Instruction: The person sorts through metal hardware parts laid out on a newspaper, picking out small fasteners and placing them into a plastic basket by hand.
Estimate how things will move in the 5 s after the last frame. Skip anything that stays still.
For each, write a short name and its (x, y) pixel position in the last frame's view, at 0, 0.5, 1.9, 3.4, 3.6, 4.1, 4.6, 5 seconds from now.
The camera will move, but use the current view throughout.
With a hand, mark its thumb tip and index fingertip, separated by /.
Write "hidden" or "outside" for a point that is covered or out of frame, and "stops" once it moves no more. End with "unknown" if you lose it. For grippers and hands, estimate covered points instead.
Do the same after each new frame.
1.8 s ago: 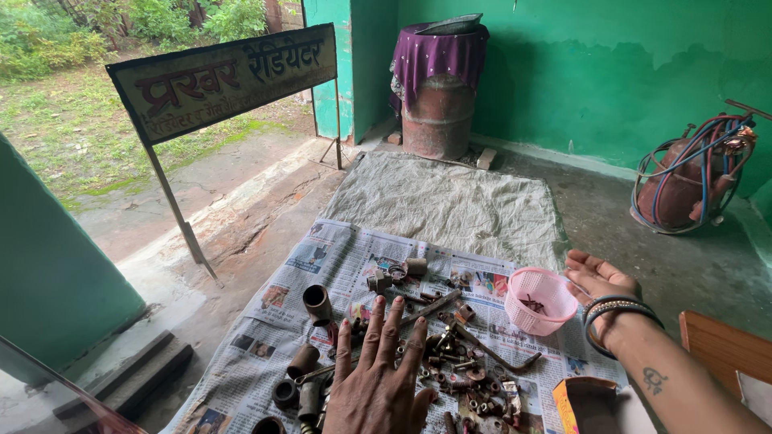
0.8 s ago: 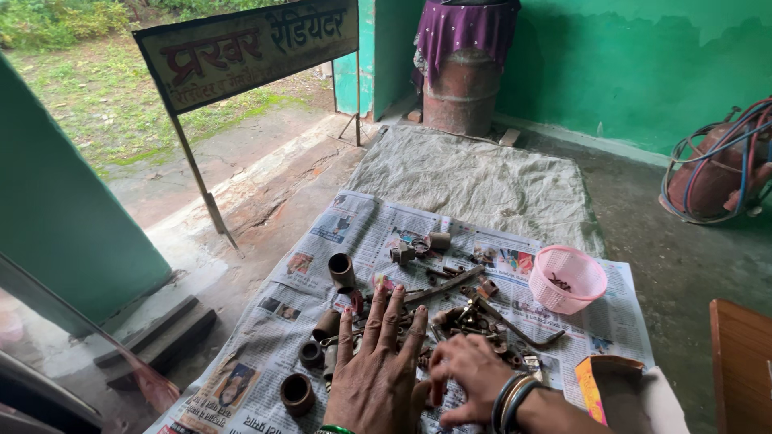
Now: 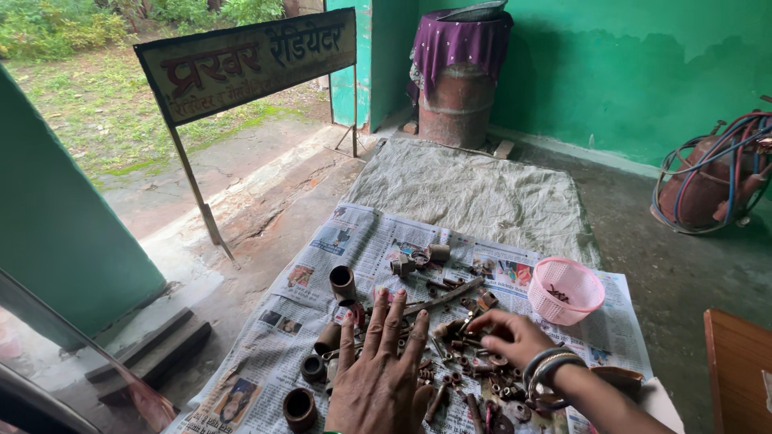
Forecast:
long thin rusty nail: (473, 334) (582, 277) (573, 306) stops
small rusty screw: hidden hidden hidden (571, 275) (582, 269) (561, 260) hidden hidden
left hand: (435, 397)/(425, 311) (441, 388)/(430, 305) (410, 357)/(382, 297) (468, 345)/(456, 273) (477, 326)/(459, 264) (486, 303)/(460, 247) (448, 337)/(434, 257) (425, 325)/(411, 251)
right hand: (482, 344)/(472, 329) (581, 287)/(578, 280) (426, 338)/(425, 326) (570, 284)/(559, 272) (589, 277)/(577, 263) (563, 265)/(552, 254) (494, 276)/(487, 264) (470, 287)/(458, 282)

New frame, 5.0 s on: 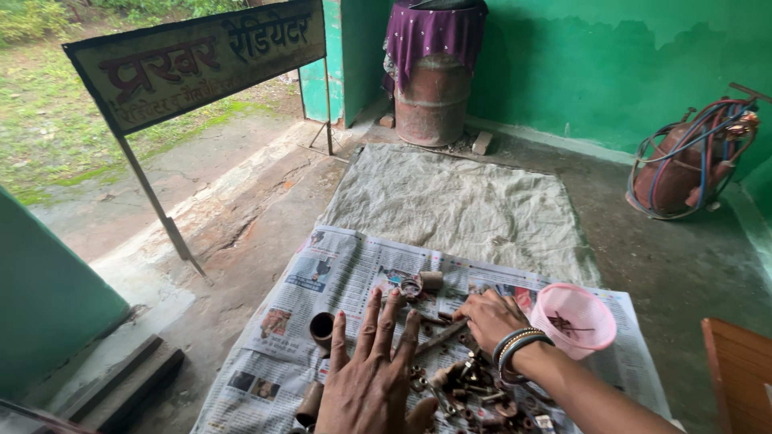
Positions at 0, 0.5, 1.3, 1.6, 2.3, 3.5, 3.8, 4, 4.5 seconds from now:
left hand: (437, 404)/(413, 307) (424, 388)/(401, 299) (410, 384)/(397, 303) (416, 382)/(406, 301) (452, 378)/(445, 299) (457, 394)/(443, 312) (415, 407)/(413, 325) (393, 415)/(383, 335) (344, 430)/(341, 364)
right hand: (474, 325)/(460, 317) (484, 331)/(451, 326) (468, 336)/(439, 324) (452, 358)/(420, 330) (486, 325)/(481, 321) (542, 317)/(525, 303) (482, 345)/(466, 331) (470, 342)/(461, 307) (429, 395)/(400, 377)

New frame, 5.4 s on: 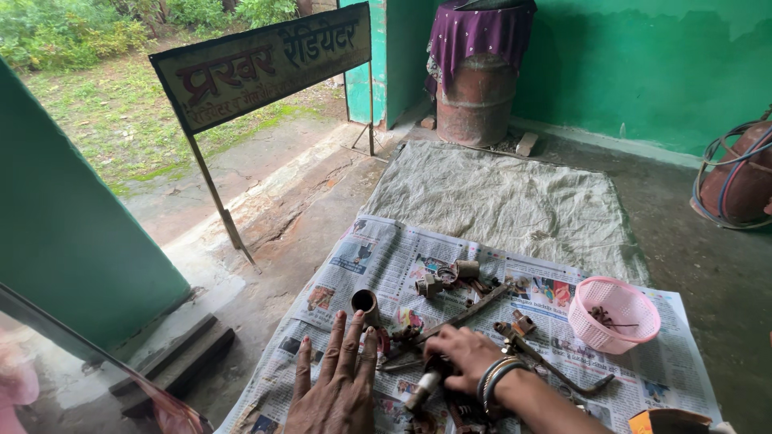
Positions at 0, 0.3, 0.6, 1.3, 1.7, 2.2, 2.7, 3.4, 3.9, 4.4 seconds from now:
metal cylinder with white band: (423, 388) (424, 361) (424, 370) (426, 363) hidden hidden hidden hidden hidden hidden
small rusty screw: hidden hidden hidden hidden hidden hidden hidden (551, 334) (613, 291) hidden
left hand: (369, 378)/(373, 323) (363, 370)/(365, 324) (376, 368)/(380, 327) (411, 364)/(412, 320) (430, 368)/(425, 320) (444, 388)/(436, 321) (452, 389)/(446, 316) (473, 369)/(470, 302) (482, 366)/(476, 297) (484, 367)/(480, 297)
right hand: (449, 385)/(431, 352) (449, 360)/(453, 339) (449, 372)/(449, 359) (471, 383)/(438, 347) (518, 391)/(468, 367) (528, 369)/(511, 363) (528, 387)/(529, 380) (549, 344)/(550, 334) (621, 292)/(612, 284) (585, 308)/(575, 297)

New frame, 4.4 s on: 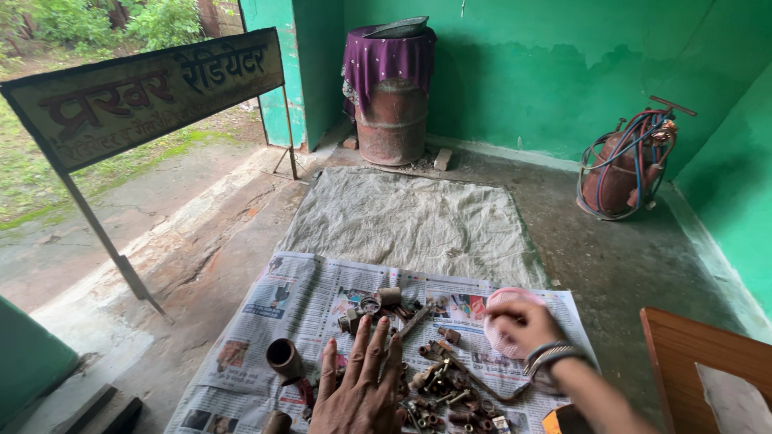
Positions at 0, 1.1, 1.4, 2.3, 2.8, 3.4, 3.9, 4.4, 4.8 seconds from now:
small rusty fastener: hidden hidden hidden hidden hidden (450, 401) (528, 294) hidden hidden
left hand: (403, 414)/(394, 338) (402, 423)/(393, 345) (402, 419)/(394, 344) (408, 417)/(403, 338) (395, 420)/(393, 340) (401, 420)/(396, 334) (439, 406)/(420, 321) (425, 407)/(406, 329) (413, 411)/(385, 340)
right hand: (496, 327)/(486, 317) (455, 413)/(454, 407) (450, 380)/(445, 381) (451, 407)/(439, 403) (434, 419)/(438, 413) (452, 414)/(458, 408) (532, 298)/(526, 289) (546, 293)/(541, 278) (486, 302)/(491, 317)

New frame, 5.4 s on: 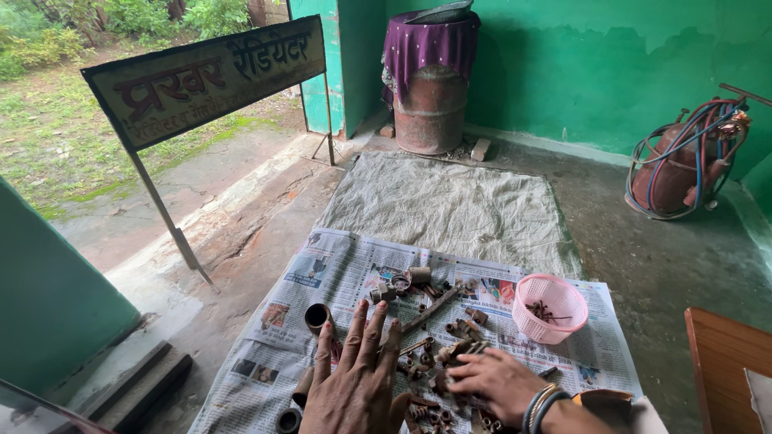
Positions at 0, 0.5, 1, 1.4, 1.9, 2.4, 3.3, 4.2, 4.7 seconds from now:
small rusty fastener: hidden hidden hidden (476, 362) (488, 379) (568, 272) hidden hidden hidden
left hand: (412, 402)/(395, 322) (419, 400)/(402, 322) (414, 409)/(402, 326) (421, 409)/(410, 324) (445, 398)/(434, 314) (449, 390)/(437, 308) (467, 377)/(442, 310) (452, 382)/(432, 308) (435, 379)/(414, 312)
right hand: (488, 395)/(451, 391) (423, 391)/(437, 390) (443, 429)/(460, 421) (479, 369)/(475, 358) (499, 389)/(484, 375) (567, 283)/(562, 267) (448, 407)/(443, 371) (534, 381)/(494, 368) (512, 363)/(505, 360)

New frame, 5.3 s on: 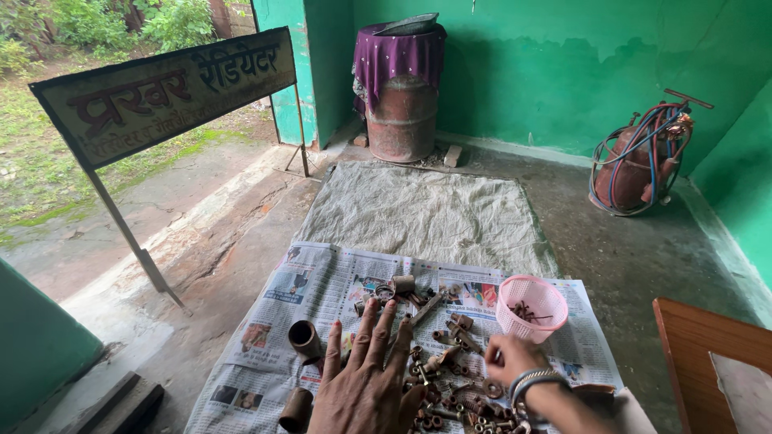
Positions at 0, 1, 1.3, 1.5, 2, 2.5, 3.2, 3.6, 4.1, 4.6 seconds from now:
small rusty nail: (496, 359) (534, 301) hidden hidden hidden hidden hidden hidden hidden hidden
small rusty nail: hidden hidden hidden hidden hidden hidden (493, 410) (508, 328) (548, 296) hidden
left hand: (425, 391)/(406, 320) (450, 381)/(429, 314) (449, 386)/(428, 316) (450, 388)/(429, 318) (464, 396)/(446, 327) (462, 399)/(444, 330) (462, 396)/(445, 329) (477, 389)/(453, 318) (462, 388)/(442, 318) (475, 386)/(448, 313)
right hand: (493, 368)/(491, 363) (533, 310)/(522, 297) (484, 396)/(474, 390) (490, 409)/(485, 399) (521, 433)/(495, 391) (503, 358)/(497, 354) (499, 419)/(486, 393) (499, 335)/(494, 327) (554, 299)/(549, 290) (539, 311)/(532, 293)

